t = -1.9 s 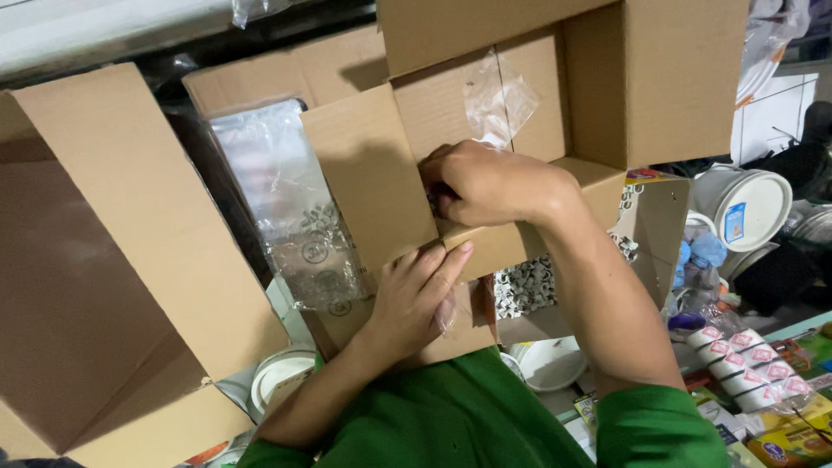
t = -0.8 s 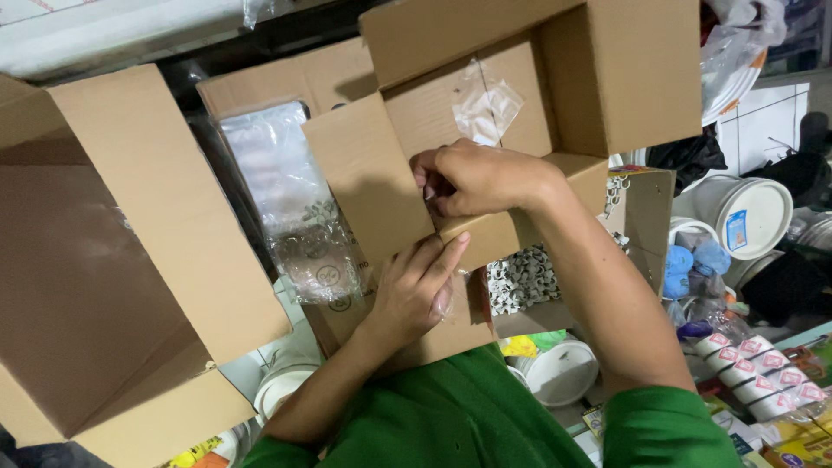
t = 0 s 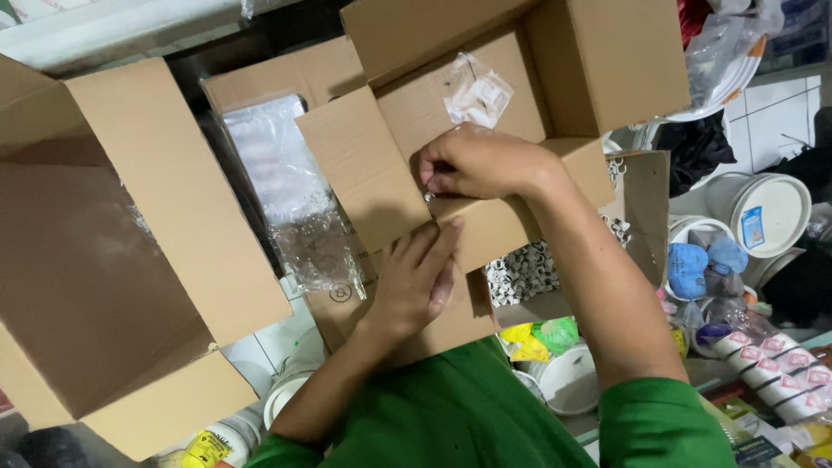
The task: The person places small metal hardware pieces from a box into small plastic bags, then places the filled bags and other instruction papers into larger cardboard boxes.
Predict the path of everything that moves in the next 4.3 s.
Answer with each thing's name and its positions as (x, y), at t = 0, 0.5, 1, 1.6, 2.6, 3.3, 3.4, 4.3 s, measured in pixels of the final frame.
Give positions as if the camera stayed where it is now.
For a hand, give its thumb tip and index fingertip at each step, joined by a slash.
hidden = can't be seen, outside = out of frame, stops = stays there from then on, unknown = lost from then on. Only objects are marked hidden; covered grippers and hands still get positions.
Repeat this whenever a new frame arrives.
small open cardboard box with clear tape inside: (481, 97) (491, 132) stops
small clear plastic bag: (442, 292) (405, 323) (350, 319) (365, 316) (362, 313) (370, 313) (366, 312) (362, 303)
few small white cable clips: (429, 194) (438, 240) (377, 306) (374, 282) (396, 269) (377, 318) (372, 315) hidden
left hand: (450, 267)/(455, 221) (414, 303)/(411, 265) (363, 313)/(349, 285) (371, 310)/(362, 285) (380, 303)/(342, 276) stops
right hand: (433, 188)/(432, 183) (422, 259)/(419, 241) (386, 313)/(386, 306) (386, 291)/(380, 277) (405, 271)/(408, 257) (383, 321)/(389, 311) (378, 318)/(382, 309) (387, 271)/(391, 265)

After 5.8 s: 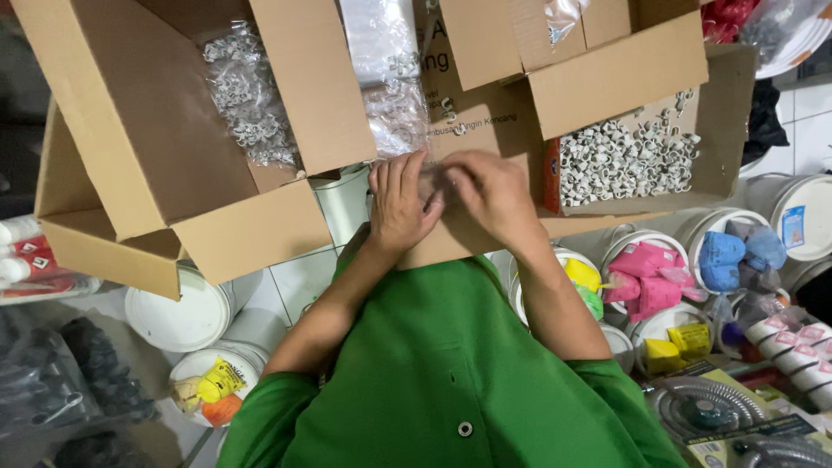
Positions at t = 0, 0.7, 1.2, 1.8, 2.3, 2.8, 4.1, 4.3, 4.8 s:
small clear plastic bag: (430, 185) (429, 187) (429, 186) (431, 184) (434, 185) (424, 189) (436, 221) (414, 228) (345, 250)
left hand: (439, 193)/(420, 148) (441, 189)/(419, 148) (437, 193)/(418, 147) (440, 190)/(419, 148) (437, 193)/(419, 147) (438, 194)/(417, 157) (432, 224)/(444, 216) (417, 228)/(425, 228) (370, 266)/(382, 259)
right hand: (453, 173)/(449, 160) (467, 144)/(469, 132) (444, 182)/(444, 173) (447, 121)/(445, 108) (447, 185)/(451, 173) (432, 188)/(440, 155) (453, 183)/(469, 151) (403, 243)/(375, 227) (371, 267)/(348, 241)

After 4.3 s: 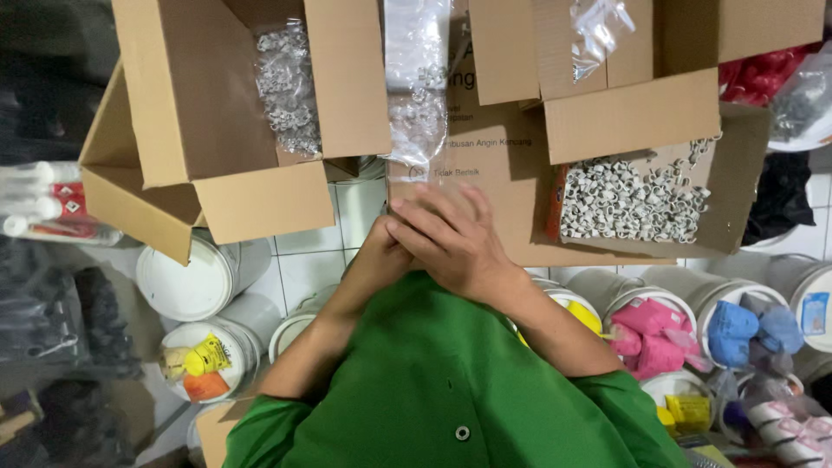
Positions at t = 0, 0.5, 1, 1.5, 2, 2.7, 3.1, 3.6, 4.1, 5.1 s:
small clear plastic bag: (424, 232) (358, 237) (236, 226) (247, 205) (258, 107) (288, 35) (320, 43) hidden hidden hidden
left hand: (427, 235)/(434, 236) (379, 257)/(390, 253) (238, 235)/(251, 236) (224, 185)/(221, 192) (259, 122)/(214, 67) (240, 71)/(238, 12) (241, 71)/(242, 12) (242, 68)/(248, 12) (247, 67)/outside (307, 247)/(311, 204)
right hand: (412, 242)/(391, 220) (379, 258)/(364, 227) (251, 233)/(254, 224) (252, 211)/(276, 204) (261, 120)/(258, 94) (300, 60)/(297, 44) (327, 71)/(327, 62) (317, 58)/(322, 48) (301, 54)/(309, 52) (337, 223)/(330, 209)

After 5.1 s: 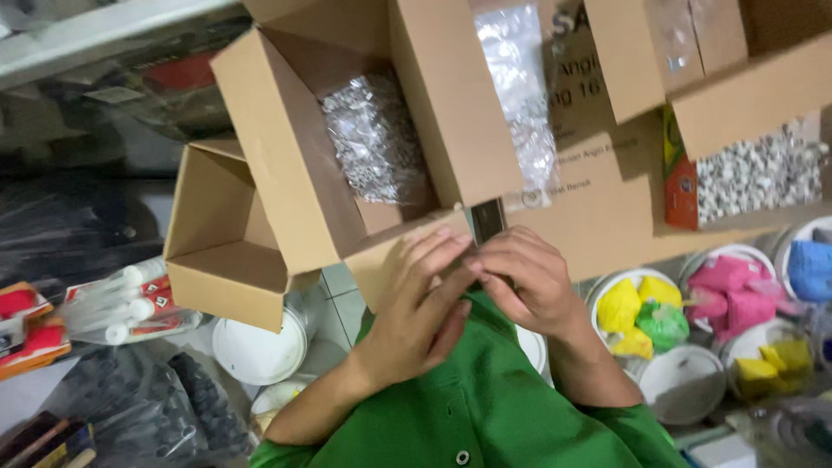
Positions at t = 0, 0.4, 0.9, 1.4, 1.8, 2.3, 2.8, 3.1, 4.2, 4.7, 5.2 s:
small clear plastic bag: hidden hidden hidden hidden (550, 187) (600, 206) (616, 221) (621, 226) (613, 235) (594, 235) (609, 197)
left hand: (465, 303)/(475, 264) (518, 318)/(535, 288) (546, 219)/(520, 191) (523, 190)/(511, 185) (529, 195)/(520, 196) (625, 243)/(587, 201) (606, 224)/(596, 225) (604, 223)/(600, 226) (605, 237)/(592, 231) (576, 228)/(580, 213) (572, 217)/(571, 201)
right hand: (480, 268)/(476, 258) (550, 280)/(550, 274) (577, 219)/(586, 184) (577, 184)/(581, 156) (577, 187)/(592, 153) (620, 215)/(619, 209) (635, 217)/(636, 191) (635, 218)/(640, 187) (635, 238)/(630, 229) (643, 250)/(627, 236) (643, 220)/(641, 220)

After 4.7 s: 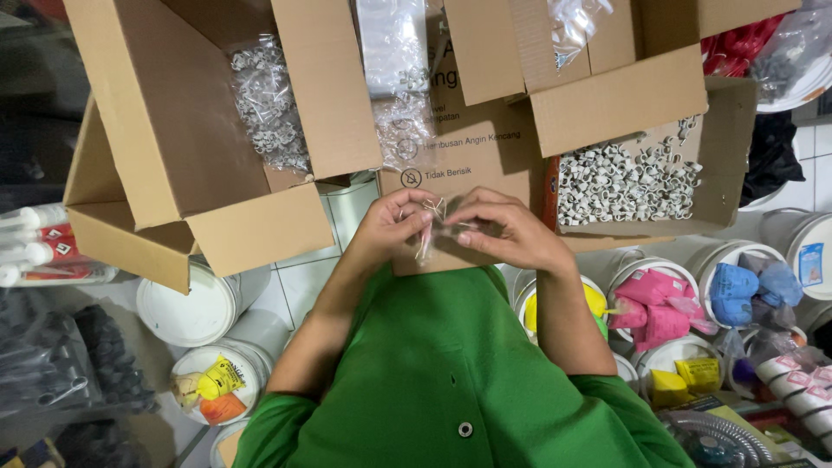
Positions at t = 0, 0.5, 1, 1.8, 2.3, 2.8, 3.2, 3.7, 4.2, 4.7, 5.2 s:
small clear plastic bag: (434, 224) (450, 189) (464, 178) (459, 221) (459, 224) (478, 225) (488, 205) stops
handful of small white cable clips: hidden hidden hidden hidden hidden hidden hidden hidden (573, 166) (596, 170) (587, 175)
left hand: (427, 217)/(436, 204) (422, 206)/(427, 191) (428, 213)/(402, 169) (456, 235)/(465, 185) (456, 242)/(468, 192) (474, 216)/(473, 189) (496, 213)/(495, 184) (499, 214)/(495, 180) stops
right hand: (463, 239)/(454, 225) (468, 211)/(471, 212) (468, 204)/(471, 201) (463, 235)/(458, 230) (462, 232)/(454, 217) (501, 228)/(501, 205) (575, 193)/(584, 158) (572, 191)/(579, 151) (574, 177)/(576, 157) (600, 171)/(606, 161) (584, 183)/(585, 163)

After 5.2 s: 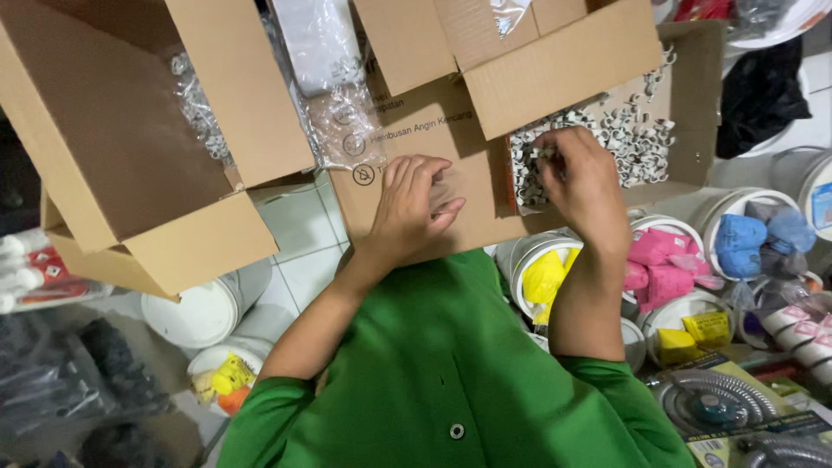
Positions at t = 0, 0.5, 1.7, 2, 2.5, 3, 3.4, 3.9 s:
small clear plastic bag: (443, 192) (449, 193) (459, 192) (472, 195) (472, 192) (473, 193) (469, 189) (467, 189)
handful of small white cable clips: (546, 153) (543, 150) (547, 161) (542, 172) (497, 191) (499, 191) (491, 179) hidden
left hand: (459, 201)/(445, 164) (464, 203)/(447, 164) (472, 205)/(457, 165) (481, 209)/(468, 170) (481, 208)/(468, 167) (476, 209)/(467, 168) (481, 197)/(463, 164) (478, 201)/(462, 163)
right hand: (544, 162)/(542, 141) (544, 160)/(546, 138) (543, 162)/(542, 150) (539, 174)/(538, 159) (500, 195)/(505, 179) (492, 194)/(498, 178) (493, 183)/(497, 173) (489, 189)/(495, 179)

